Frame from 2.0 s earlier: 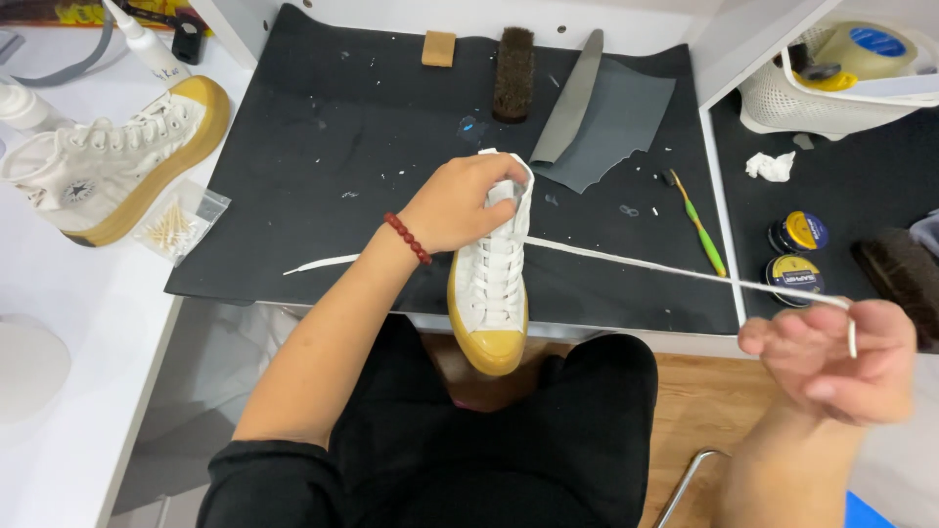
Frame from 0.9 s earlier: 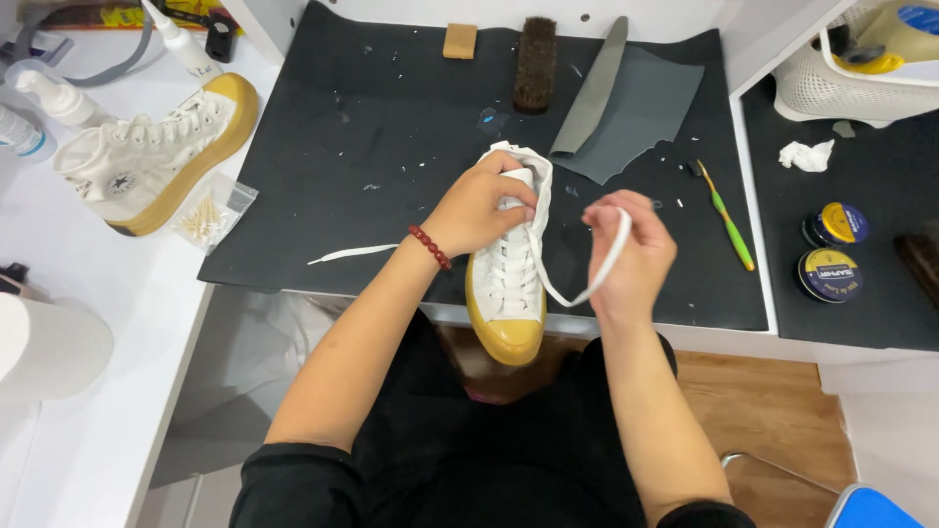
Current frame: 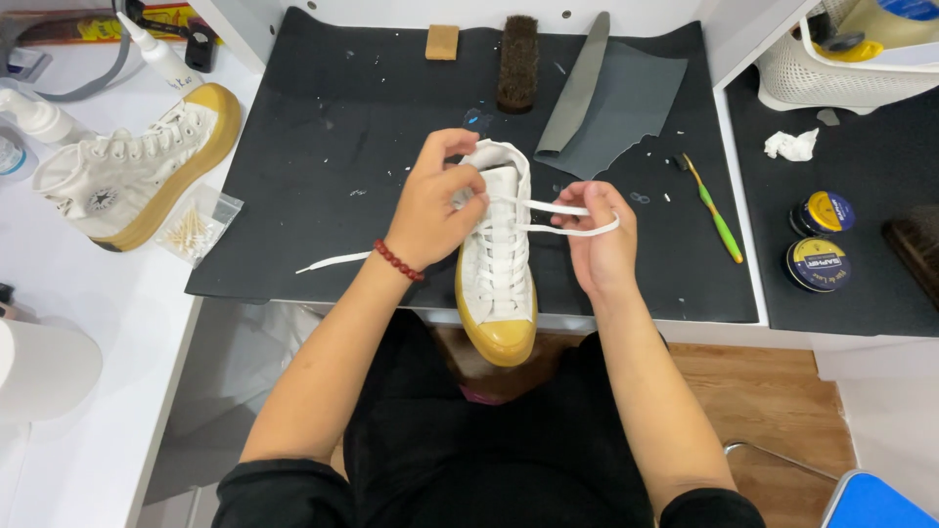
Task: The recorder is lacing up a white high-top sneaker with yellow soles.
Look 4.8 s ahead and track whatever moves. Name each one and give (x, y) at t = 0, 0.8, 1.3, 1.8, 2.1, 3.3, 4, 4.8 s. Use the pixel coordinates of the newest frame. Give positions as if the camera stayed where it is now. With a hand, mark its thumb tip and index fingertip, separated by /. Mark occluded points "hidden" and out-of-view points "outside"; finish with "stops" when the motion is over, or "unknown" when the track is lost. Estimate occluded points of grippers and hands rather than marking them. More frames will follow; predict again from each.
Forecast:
white shoelace: (565, 220) (431, 167) (442, 195) (562, 197) (482, 227) (427, 267) (398, 232) (472, 254)
left hand: (484, 199)/(479, 197) (324, 144)/(312, 141) (397, 178)/(385, 177) (445, 199)/(437, 191) (471, 250)/(467, 236) (375, 289)/(387, 281) (280, 255)/(280, 240) (482, 216)/(480, 209)
right hand: (593, 187)/(576, 189) (559, 199)/(548, 169) (536, 204)/(498, 167) (647, 126)/(638, 147) (597, 177)/(604, 154) (503, 207)/(506, 214) (508, 206)/(506, 200) (505, 205)/(502, 197)

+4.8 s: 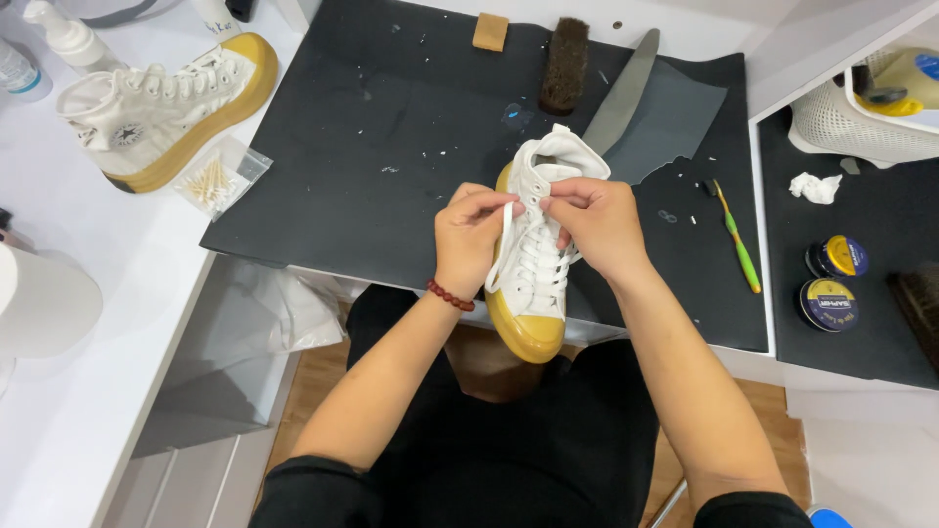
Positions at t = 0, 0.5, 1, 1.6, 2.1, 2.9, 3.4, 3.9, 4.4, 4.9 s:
white high-top sneaker with yellow sole: (536, 249) (537, 253) (529, 256) (528, 254) (529, 253) (532, 254) (531, 257) (534, 256) (531, 259) (558, 279)
white shoelace: (503, 246) (503, 249) (491, 248) (563, 195) (575, 193) (593, 187) (620, 182) (676, 217) (613, 304) (539, 419)
left hand: (519, 210)/(518, 202) (524, 203)/(518, 197) (518, 209)/(511, 203) (486, 230)/(485, 222) (490, 185)/(475, 203) (506, 226)/(497, 226) (504, 224)/(506, 214) (530, 255)/(504, 202) (548, 189)/(547, 172) (580, 207)/(574, 205)
right hand: (544, 202)/(541, 194) (546, 206)/(542, 198) (543, 206)/(535, 196) (671, 176)/(672, 167) (702, 174)/(706, 165) (721, 160)/(722, 159) (780, 158)/(780, 151) (866, 239)/(880, 223) (715, 392)/(730, 380) (658, 356)/(650, 320)

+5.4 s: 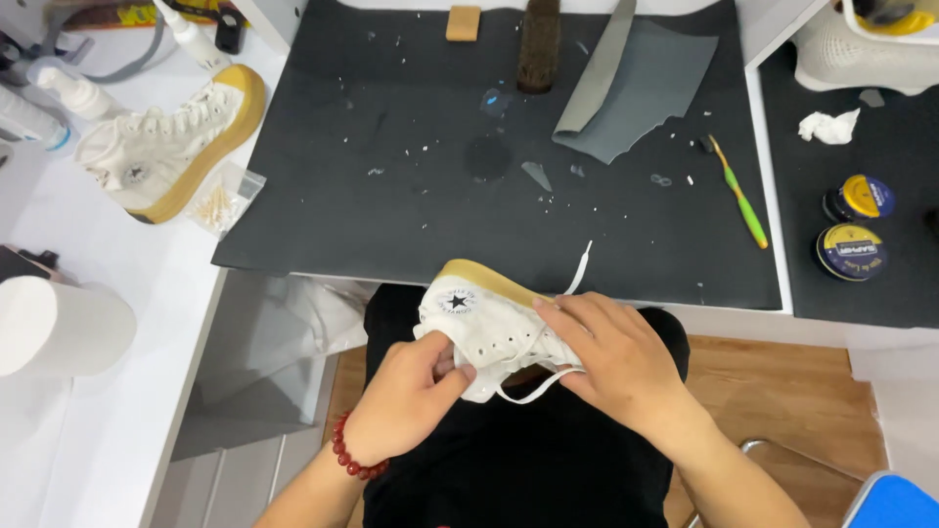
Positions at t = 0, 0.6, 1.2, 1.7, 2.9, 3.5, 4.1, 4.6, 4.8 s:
white high-top sneaker with yellow sole: (499, 330) (517, 362) (540, 252) (521, 241) (524, 233) (529, 242) (522, 237) stops
white shoelace: (536, 389) (536, 389) (580, 238) (552, 243) (587, 219) (580, 228) (583, 213) stops
dark brown shoe brush: (538, 44) (538, 44) (538, 44) (538, 44) (538, 44) (538, 44) (538, 44) (543, 37) (500, 73)
curled grey sheet: (635, 82) (635, 82) (635, 82) (635, 82) (635, 82) (686, 73) (681, 63) stops
left hand: (468, 365)/(467, 355) (500, 396)/(519, 356) (501, 192)/(526, 180) (525, 171)/(534, 165) (513, 183)/(518, 146) (528, 176)/(522, 163) (522, 92)/(502, 67) (545, 88)/(514, 39) (483, 108)/(454, 45)
right hand: (563, 375)/(540, 303) (586, 404)/(544, 342) (594, 287)/(627, 291) (657, 292)/(658, 267) (642, 146)/(628, 157) (591, 142)/(597, 139) (585, 146)/(583, 147) (578, 149)/(577, 150) (578, 150)/(575, 150)

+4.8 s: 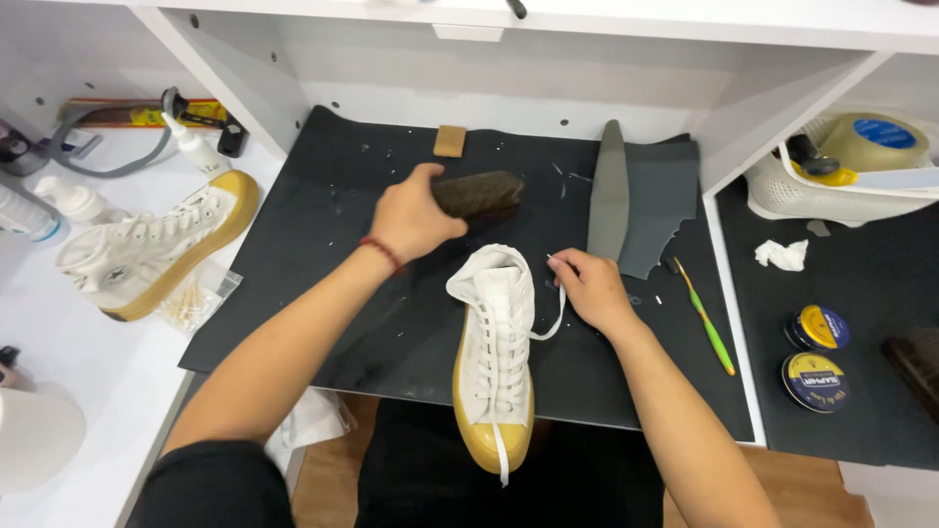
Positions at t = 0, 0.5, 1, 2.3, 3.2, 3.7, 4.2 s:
white shoelace: (555, 324) (555, 322) (497, 365) stops
curled grey sheet: (638, 198) (638, 198) (638, 194) outside outside outside outside
left hand: (461, 224)/(435, 167) outside (266, 55)/outside outside outside outside outside
right hand: (552, 262)/(550, 261) (549, 265)/(548, 264) (576, 257)/(603, 227) outside outside outside outside

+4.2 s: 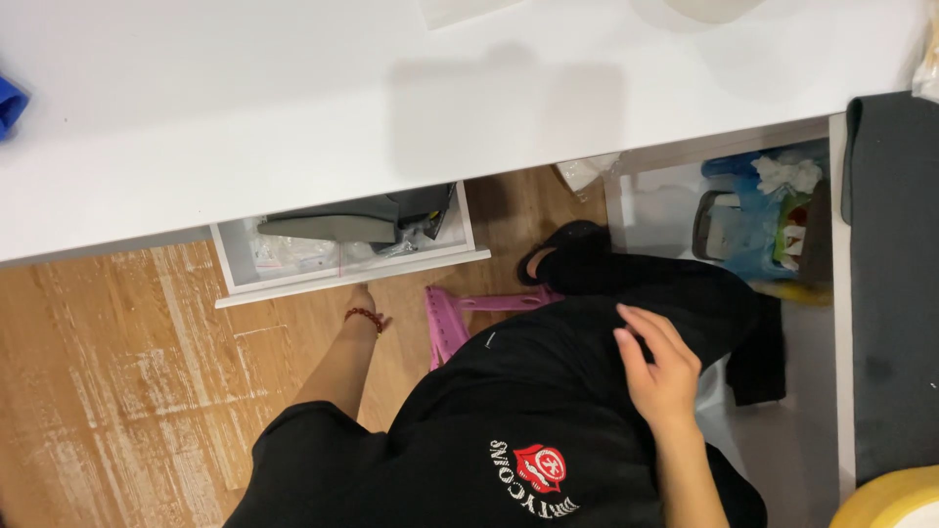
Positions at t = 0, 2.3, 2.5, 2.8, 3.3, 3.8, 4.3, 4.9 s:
white high-top sneaker with yellow sole: (892, 503) (892, 503) (892, 503) (892, 503) (925, 488) (901, 478) (905, 484) (921, 489)
white shoelace: (904, 484) (904, 484) (904, 484) (904, 484) (906, 486) outside outside outside
left hand: (357, 279)/(368, 290) (787, 298)/(806, 284) (890, 373)/(927, 366) outside outside outside outside outside

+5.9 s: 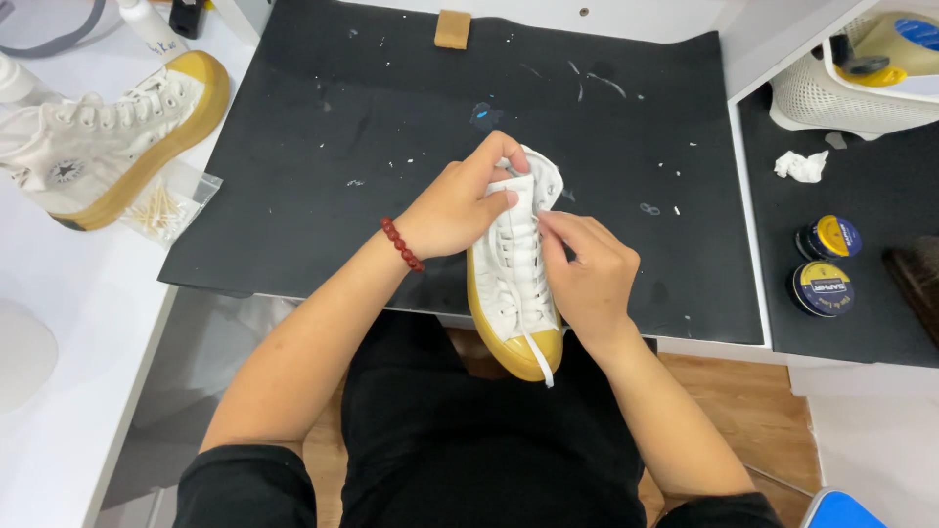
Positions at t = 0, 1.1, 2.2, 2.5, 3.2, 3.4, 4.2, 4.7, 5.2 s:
white high-top sneaker with yellow sole: (516, 268) (515, 273) (512, 269) (512, 267) (512, 271) (512, 273) (511, 271) (494, 264) (493, 267)
white shoelace: (530, 242) (528, 228) (549, 232) (551, 232) (537, 228) (532, 227) (534, 231) (430, 227) (401, 237)
left hand: (514, 195)/(518, 168) (500, 207)/(516, 168) (492, 220)/(488, 213) (492, 223)/(493, 208) (496, 222)/(507, 204) (500, 229)/(502, 208) (483, 226)/(476, 217) (352, 253)/(336, 251) (244, 274)/(227, 282)
right hand: (544, 228)/(541, 214) (533, 226)/(529, 206) (555, 251)/(565, 190) (570, 254)/(579, 203) (527, 229)/(538, 170) (522, 225)/(542, 166) (536, 240)/(544, 176) (524, 242)/(532, 186) (512, 238)/(510, 205)

